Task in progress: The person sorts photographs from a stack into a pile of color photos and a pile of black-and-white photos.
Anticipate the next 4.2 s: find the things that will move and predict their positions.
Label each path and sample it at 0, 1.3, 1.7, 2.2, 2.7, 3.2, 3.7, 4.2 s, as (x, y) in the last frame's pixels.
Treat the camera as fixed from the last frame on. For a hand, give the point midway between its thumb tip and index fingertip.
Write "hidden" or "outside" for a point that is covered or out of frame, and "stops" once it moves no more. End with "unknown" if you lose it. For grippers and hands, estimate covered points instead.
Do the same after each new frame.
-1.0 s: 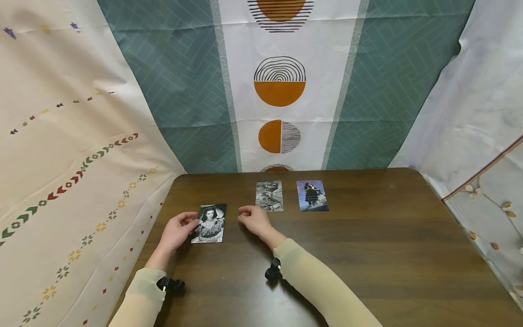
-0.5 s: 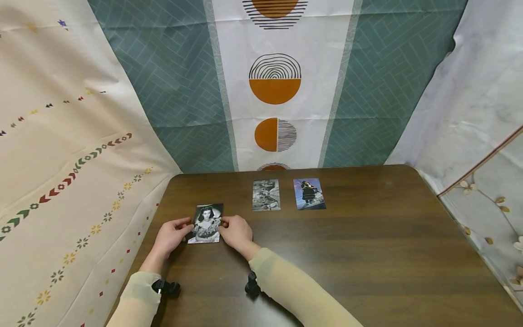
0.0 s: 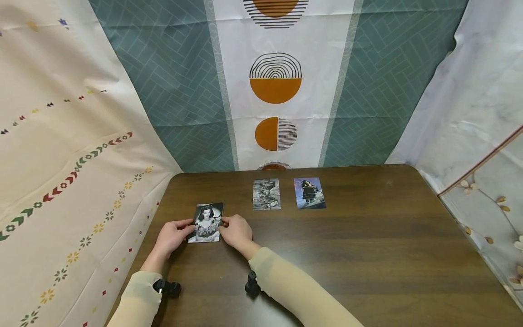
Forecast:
black-and-white portrait photo of a woman in a ruffled dress: (206, 223) (207, 222) (206, 221) (206, 219) (209, 214) (222, 205) (246, 199) (264, 196)
left hand: (191, 225) (190, 223) (190, 222) (190, 221) (193, 216) (206, 205) (230, 199) (249, 197)
right hand: (217, 223) (217, 222) (216, 221) (216, 221) (218, 216) (231, 206) (254, 201) (273, 199)

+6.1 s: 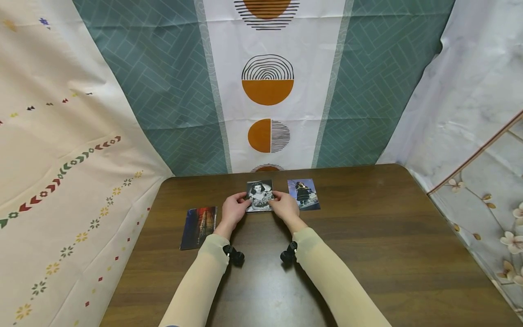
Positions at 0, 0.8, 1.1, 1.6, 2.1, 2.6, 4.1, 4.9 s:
left hand: (246, 196) (246, 197) (246, 197) (246, 197) (245, 196) (246, 196) (222, 204) (188, 220)
right hand: (268, 196) (270, 195) (270, 196) (270, 195) (270, 195) (270, 195) (259, 202) (224, 222)

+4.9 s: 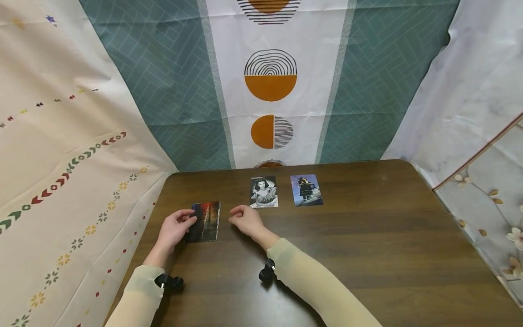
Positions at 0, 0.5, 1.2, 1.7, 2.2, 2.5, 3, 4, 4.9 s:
dark color photo of a tower at sunset: (203, 222) (203, 222) (203, 222) (203, 222) (202, 222) (202, 221) (201, 219) (215, 204) (258, 190)
left hand: (192, 215) (185, 221) (186, 224) (186, 225) (186, 224) (186, 223) (185, 222) (199, 208) (242, 195)
right hand: (227, 217) (216, 222) (214, 223) (215, 223) (214, 222) (213, 222) (212, 221) (225, 207) (266, 194)

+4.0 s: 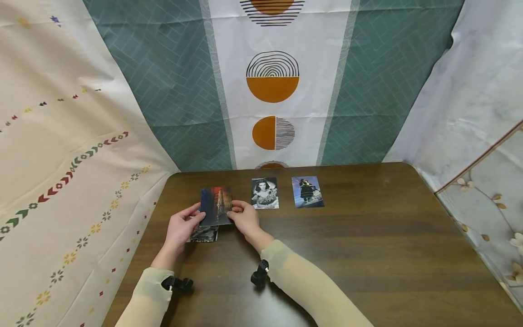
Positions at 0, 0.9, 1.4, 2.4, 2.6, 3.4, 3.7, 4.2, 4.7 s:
dark color photo of a tower at sunset: (216, 206) (257, 193) (280, 190) (307, 190) stops
left hand: (200, 209) (243, 196) (266, 193) (293, 193) stops
right hand: (226, 208) (267, 196) (290, 192) (317, 192) stops

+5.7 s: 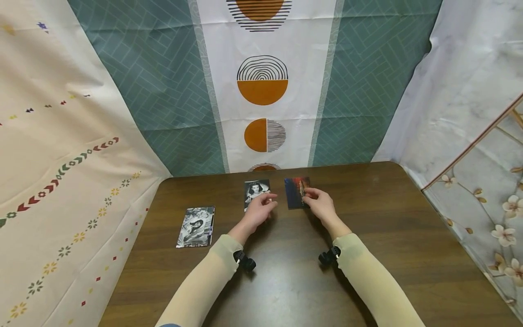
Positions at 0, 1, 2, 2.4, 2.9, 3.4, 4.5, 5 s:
light black-and-white photo of a dark-haired figure: (196, 227) (196, 227) (196, 226) (196, 224) (199, 215) (218, 204) (253, 193) (257, 194)
left hand: (274, 200) (194, 219) (179, 229) (179, 228) (182, 219) (202, 210) (238, 197) (243, 197)
right hand: (302, 194) (225, 218) (208, 227) (206, 225) (211, 218) (229, 207) (262, 197) (266, 197)

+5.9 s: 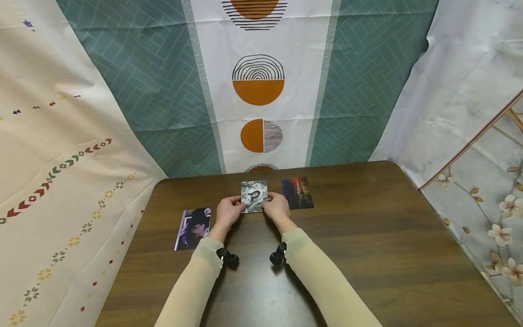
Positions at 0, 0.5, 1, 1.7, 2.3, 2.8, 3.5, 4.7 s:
left hand: (241, 201) (241, 202) (241, 202) (237, 202) (201, 213) (181, 226) stops
right hand: (264, 198) (263, 198) (264, 199) (260, 198) (234, 211) (210, 227) stops

